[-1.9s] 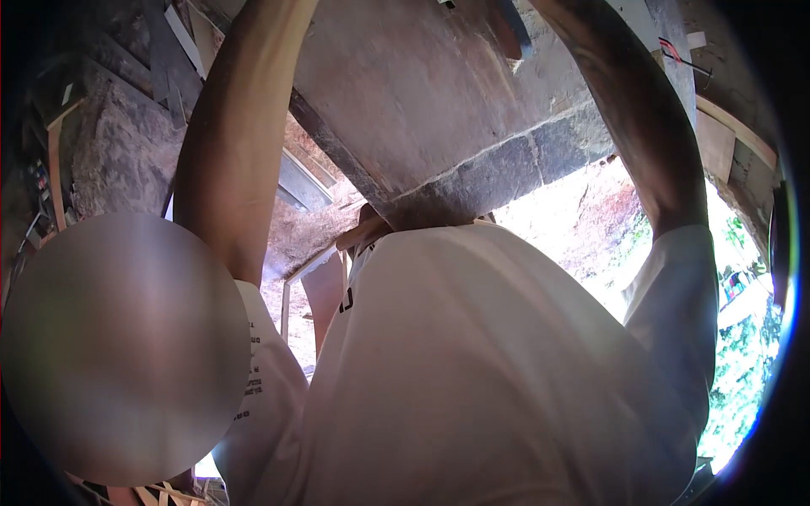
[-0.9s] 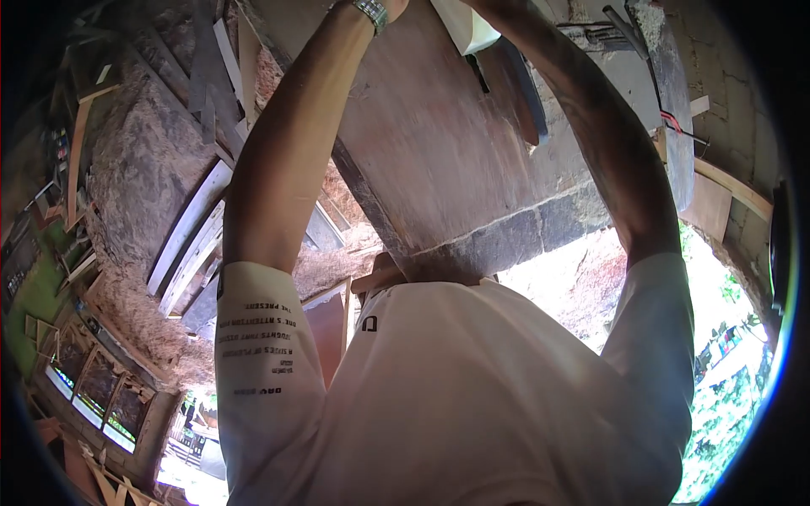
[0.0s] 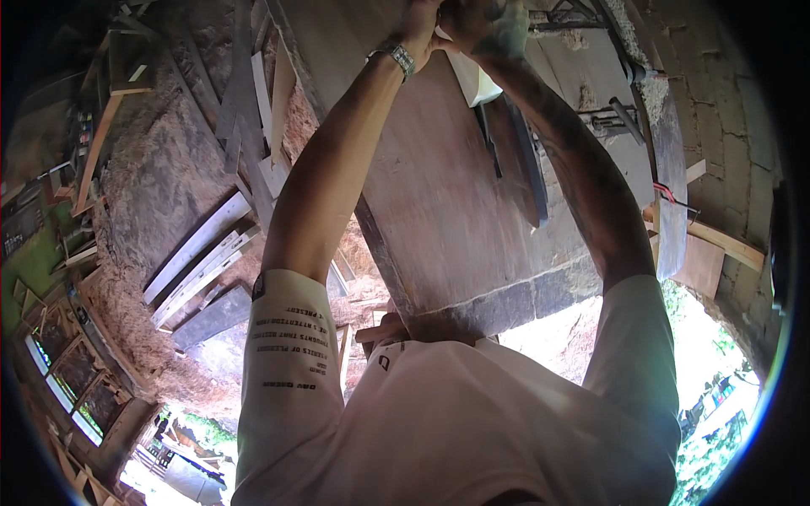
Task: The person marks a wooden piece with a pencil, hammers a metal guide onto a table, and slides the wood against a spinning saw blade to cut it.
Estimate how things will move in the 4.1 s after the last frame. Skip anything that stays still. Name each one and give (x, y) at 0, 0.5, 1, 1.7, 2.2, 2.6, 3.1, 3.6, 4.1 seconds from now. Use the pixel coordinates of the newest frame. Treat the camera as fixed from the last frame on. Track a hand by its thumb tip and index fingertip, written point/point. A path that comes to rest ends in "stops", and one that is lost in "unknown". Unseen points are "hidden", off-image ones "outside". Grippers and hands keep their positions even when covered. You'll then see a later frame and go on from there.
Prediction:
pale half-round wooden piece: (472, 68) outside outside (367, 138) (438, 359) (460, 407) (474, 433) (470, 387) (475, 384)
left hand: outside outside (375, 138)/(347, 115) (351, 219)/(346, 198) (335, 351)/(371, 343) (401, 479)/(385, 463) outside (485, 496)/outside (488, 488)/(462, 501)
right hand: outside outside outside (351, 170)/(399, 112) (473, 426)/(466, 423) (503, 443)/(508, 445) (495, 421)/(459, 398) (477, 376)/(447, 369) (474, 383)/(450, 382)

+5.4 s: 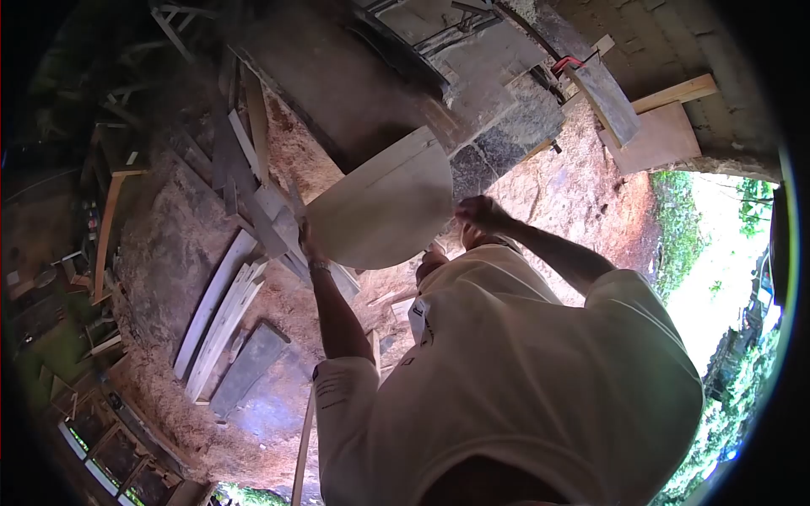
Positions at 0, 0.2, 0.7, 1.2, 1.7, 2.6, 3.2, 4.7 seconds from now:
pale half-round wooden piece: (380, 205) (384, 208) (384, 209) (384, 209) (384, 209) (339, 181) (346, 182) hidden
left hand: (305, 219)/(311, 212) (312, 214)/(304, 213) (452, 85)/(421, 83) (443, 82)/(421, 80) (448, 85)/(424, 82) (355, 179)/(345, 190) (454, 92)/(428, 91) (445, 88)/(425, 87)
right hand: (457, 211)/(458, 209) (487, 113)/(487, 116) (454, 17)/(454, 8) (460, 9)/outside (466, 23)/(454, 16) (477, 15)/(462, 24) (472, 17)/(461, 21) outside

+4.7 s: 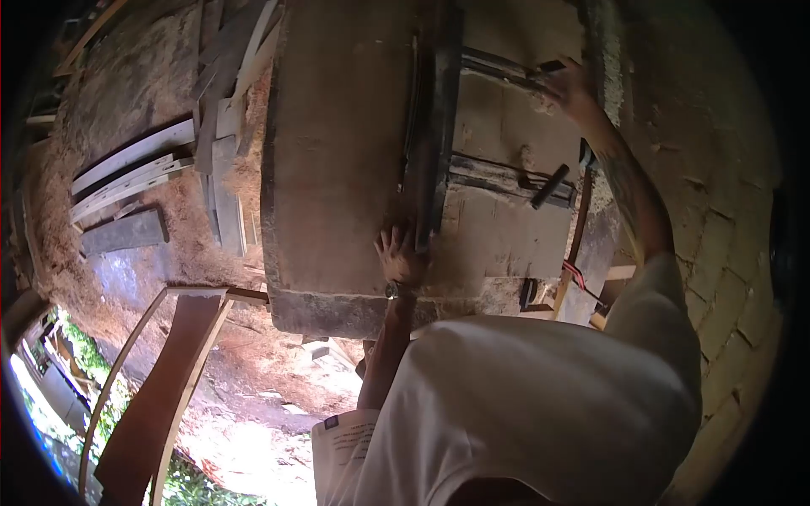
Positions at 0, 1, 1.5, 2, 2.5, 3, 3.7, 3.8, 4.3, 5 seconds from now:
claw hammer: hidden hidden hidden hidden (555, 389) (490, 268) (482, 174) (482, 164) (493, 136) (487, 150)
long dark saw guide fence: (437, 120) (431, 117) (408, 148) (401, 119) (421, 125) (433, 128) stops
right hand: (540, 58)/(549, 56) (548, 74)/(555, 51) (536, 196)/(528, 177) (474, 318)/(485, 312) (535, 390)/(542, 381) (484, 266)/(486, 263) (483, 156)/(481, 155) (481, 149)/(480, 147) (483, 126)/(484, 117) (478, 136)/(482, 125)

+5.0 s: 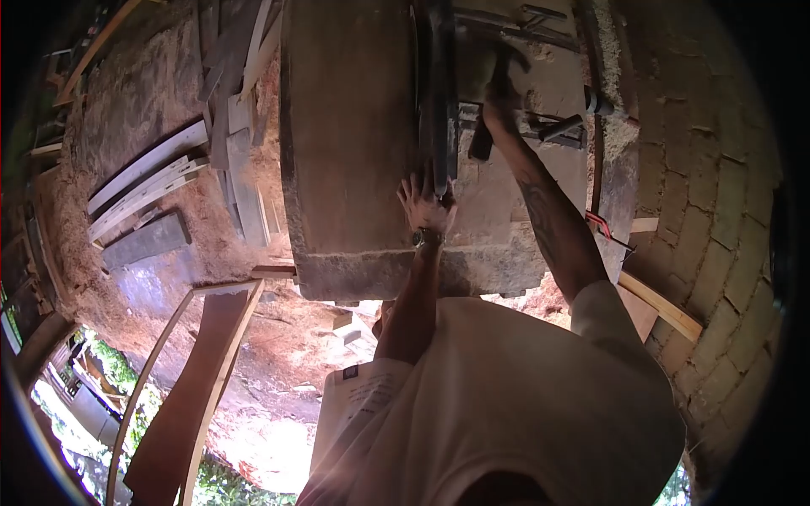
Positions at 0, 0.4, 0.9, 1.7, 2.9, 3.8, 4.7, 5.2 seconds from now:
claw hammer: (495, 95) (495, 103) (485, 111) (486, 118) (496, 120) (503, 115) stops
right hand: (484, 82)/(486, 73) (481, 95)/(486, 85) (482, 99)/(485, 88) (482, 102)/(485, 93) (501, 151)/(506, 132) (558, 128)/(566, 114) (538, 9)/(551, 13) (546, 1)/(549, 8)

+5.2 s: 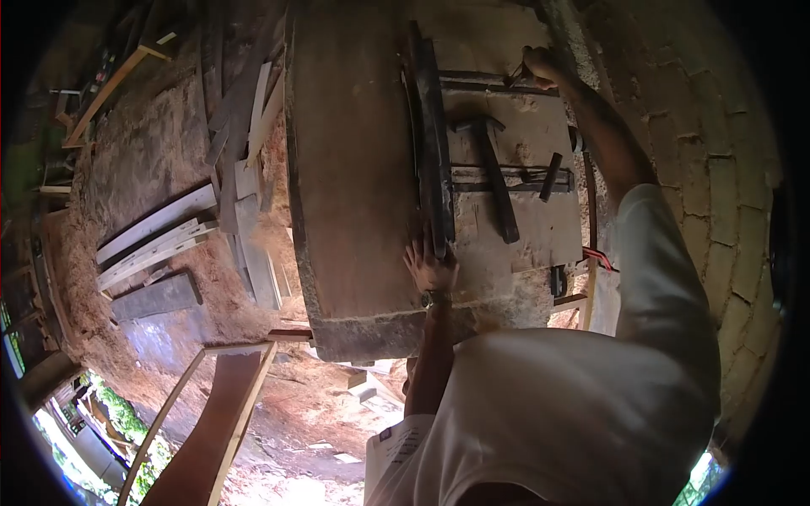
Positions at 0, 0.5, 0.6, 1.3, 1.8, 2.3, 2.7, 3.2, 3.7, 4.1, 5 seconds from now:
left hand: (445, 241)/(425, 224) (447, 240)/(428, 227) (448, 239)/(429, 226) (445, 241)/(429, 228) (445, 242)/(430, 229) (444, 243)/(428, 225) (444, 240)/(427, 222) (443, 242)/(425, 225) (443, 244)/(426, 228) (452, 249)/(432, 227) (272, 354)/(277, 351)
right hand: (523, 52)/(527, 58) (523, 69)/(522, 54) (516, 66)/(518, 53) (548, 201)/(547, 177) (528, 158)/(536, 159) (554, 144)/(547, 152) (517, 57)/(514, 50) (521, 49)/(525, 51) (503, 56)/(515, 55) (482, 128)/(489, 104) (324, 328)/(321, 323)

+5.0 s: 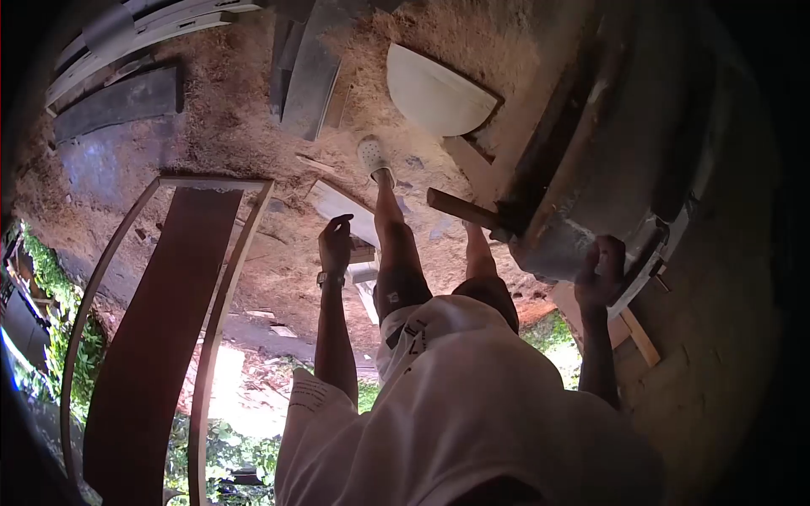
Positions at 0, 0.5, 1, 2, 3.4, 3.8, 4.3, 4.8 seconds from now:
pale half-round wooden piece: (437, 92) (438, 92) (404, 88) (691, 285) (689, 252) (688, 256) (667, 341) (661, 324)
left hand: (357, 218)/(361, 213) (422, 115)/(429, 122) (400, 96)/(376, 98) (668, 327)/(683, 306) (715, 230)/(702, 221) (712, 225)/(697, 219) (674, 322)/(676, 281) (660, 341)/(671, 287)
right hand: (599, 244)/(602, 237) (526, 198)/(532, 188) (537, 202)/(541, 197) (578, 390)/(652, 345) (652, 317)/(684, 305) (647, 323)/(680, 310) (589, 366)/(611, 358) (576, 363)/(592, 349)

